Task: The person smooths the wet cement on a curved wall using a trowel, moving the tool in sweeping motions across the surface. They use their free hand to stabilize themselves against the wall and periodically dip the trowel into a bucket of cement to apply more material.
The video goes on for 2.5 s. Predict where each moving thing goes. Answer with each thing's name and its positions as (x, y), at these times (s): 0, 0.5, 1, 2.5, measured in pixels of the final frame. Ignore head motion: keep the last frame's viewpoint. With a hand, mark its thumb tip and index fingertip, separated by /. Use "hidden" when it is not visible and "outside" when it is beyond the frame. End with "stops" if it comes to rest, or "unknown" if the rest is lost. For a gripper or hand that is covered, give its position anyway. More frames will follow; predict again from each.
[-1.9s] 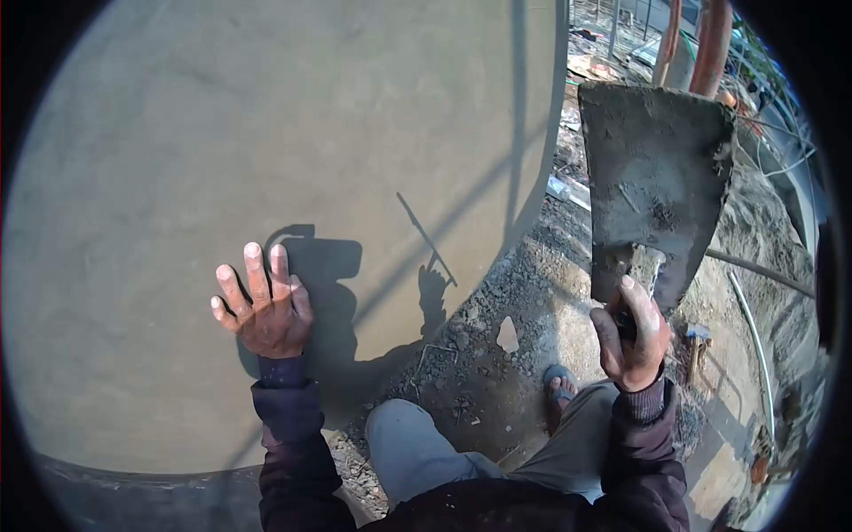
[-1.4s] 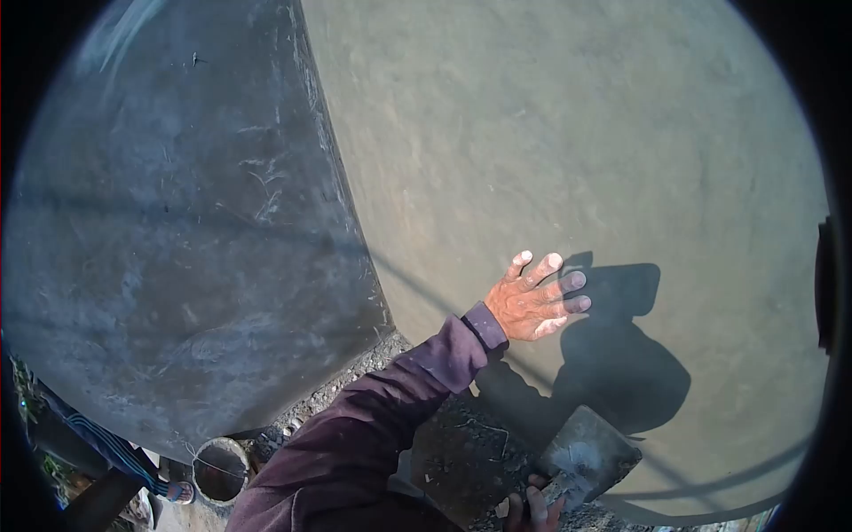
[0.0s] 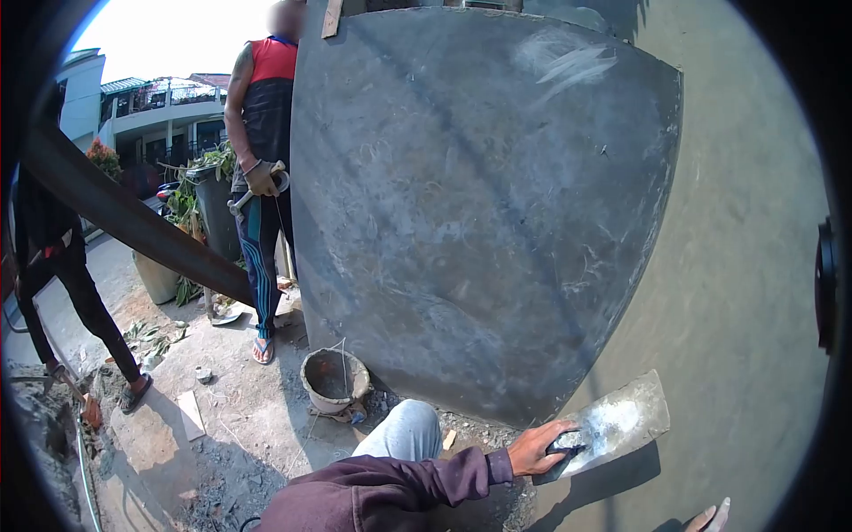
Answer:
rectangular steel plastering trowel: (602, 428) (573, 396) (605, 369) (700, 148)
left hand: (561, 454)/(575, 422) (567, 405)/(572, 384) (595, 376)/(598, 352) (684, 155)/(690, 144)
right hand: (713, 506)/(725, 498) (703, 527)/(722, 513) (701, 523)/(720, 509) (714, 531)/outside

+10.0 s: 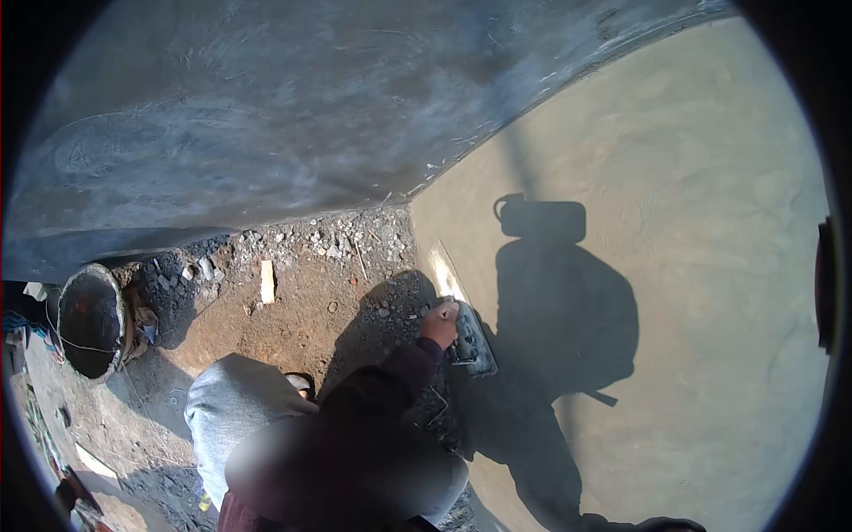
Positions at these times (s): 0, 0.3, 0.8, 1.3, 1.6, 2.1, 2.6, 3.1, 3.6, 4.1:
rectangular steel plastering trowel: (461, 310) (660, 263) (528, 264) (699, 162) (670, 118) (724, 204) (651, 257) (731, 205) (775, 120) hidden
left hand: (457, 303)/(456, 301) (633, 301)/(646, 262) (527, 281)/(531, 253) (684, 182)/(701, 155) (650, 134)/(663, 110) (701, 224)/(717, 193) (621, 284)/(642, 254) (703, 229)/(713, 196) (768, 124)/(760, 91) unknown

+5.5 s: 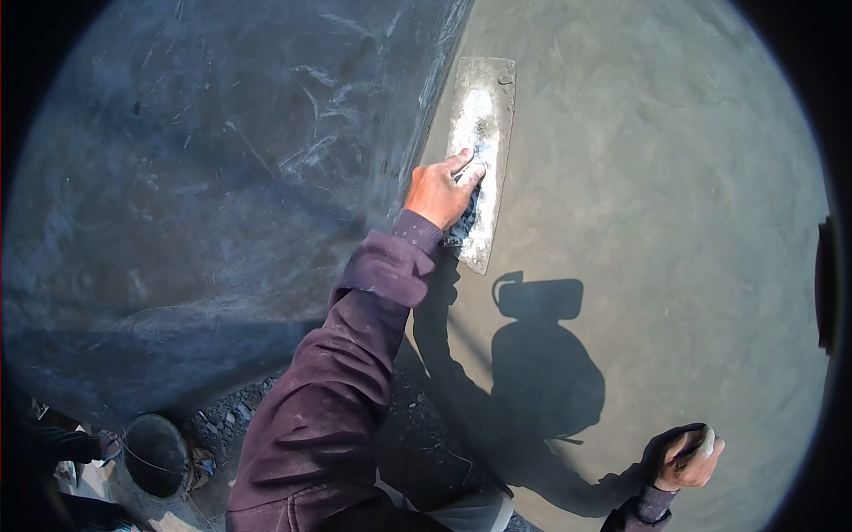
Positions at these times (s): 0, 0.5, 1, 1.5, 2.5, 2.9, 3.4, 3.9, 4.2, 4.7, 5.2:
rectangular steel plastering trowel: (478, 160) (509, 76) (443, 423) (470, 281) (534, 201) (498, 317) (649, 161) (637, 223) (795, 246) hidden hidden
left hand: (477, 192)/(462, 175) (507, 89)/(489, 71) (445, 426)/(434, 414) (465, 288)/(457, 273) (536, 216)/(525, 193) (501, 319)/(492, 297) (655, 178)/(632, 149) (645, 249)/(631, 213) (783, 274)/(770, 226) (404, 19)/outside (333, 72)/(342, 43)
right hand: (698, 430)/(714, 422) (698, 432)/(712, 425) (701, 426)/(710, 419) (697, 429)/(706, 422) (683, 427)/(697, 420) (686, 430)/(698, 425) (687, 429)/(699, 425) (678, 444)/(687, 439) (701, 347)/(763, 330) unknown

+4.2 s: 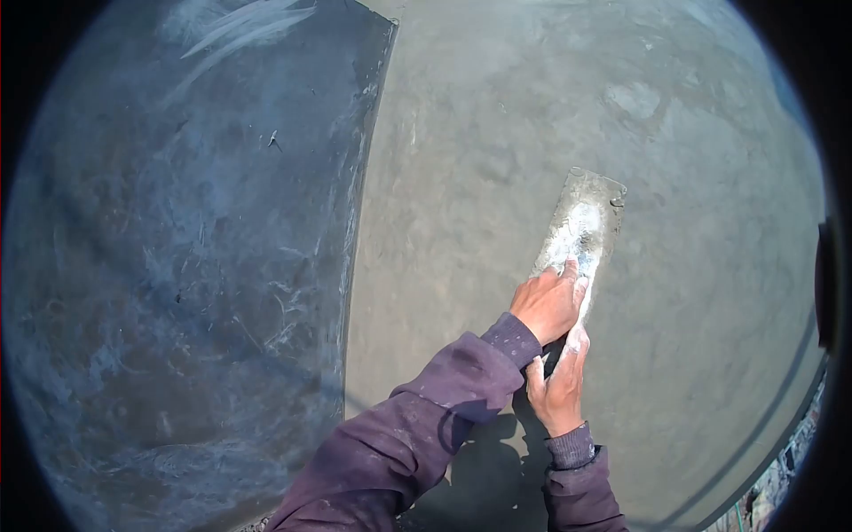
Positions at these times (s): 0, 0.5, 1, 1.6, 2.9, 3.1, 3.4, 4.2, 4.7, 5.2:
rectangular steel plastering trowel: (575, 259) (565, 190) (399, 125) (378, 121) (366, 280) (381, 137) (367, 276) (362, 316) (376, 152) (375, 117)
left hand: (572, 282)/(559, 262) (323, 257)/(320, 232) (292, 286)/(294, 270) (288, 293)/(289, 276) (287, 293)/(291, 275) (288, 290)/(295, 273) (258, 304)/(263, 288) (234, 333)/(243, 319) stops
right hand: (539, 359)/(573, 321) (556, 206)/(580, 193) (380, 131)/(401, 118) (360, 130)/(373, 122) (347, 296)/(360, 279) (357, 147)/(372, 138) (343, 295)/(357, 279) (343, 326)/(355, 312) (362, 164)/(372, 150) (360, 119)/(375, 112)

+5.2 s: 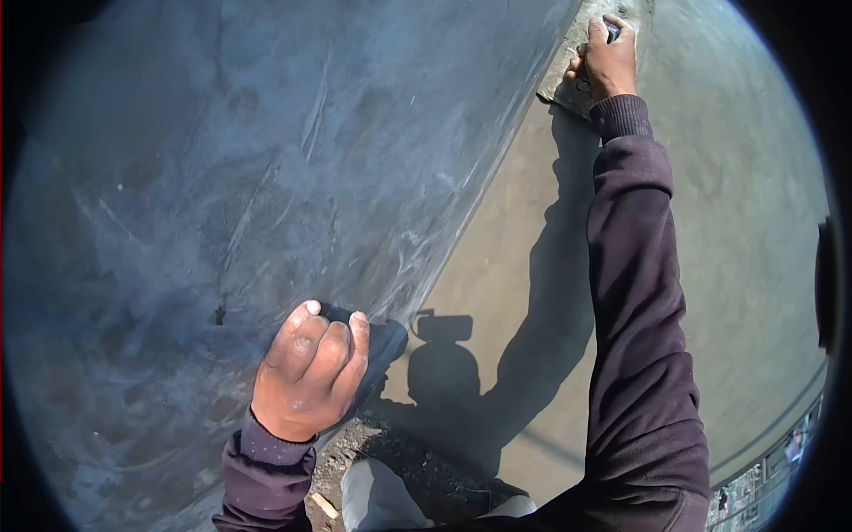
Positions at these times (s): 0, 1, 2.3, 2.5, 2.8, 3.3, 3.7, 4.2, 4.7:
rectangular steel plastering trowel: (602, 40) (453, 317) (443, 427) (418, 403) (418, 397) (417, 416) (472, 442) (440, 448) (395, 439)
left hand: (337, 350)/(362, 324) (327, 317)/(345, 302) (280, 278)/(305, 263) (298, 289)/(321, 273) (294, 281)/(318, 269) (274, 281)/(293, 266) (269, 276)/(274, 258) (305, 338)/(311, 326) (378, 444)/(377, 430)
right hand: (584, 30)/(594, 31) (413, 350)/(425, 340) (428, 434)/(429, 428) (410, 418)/(411, 412) (413, 420)/(415, 413) (409, 430)/(411, 425) (462, 459)/(463, 453) (431, 468)/(435, 454) (396, 466)/(399, 453)

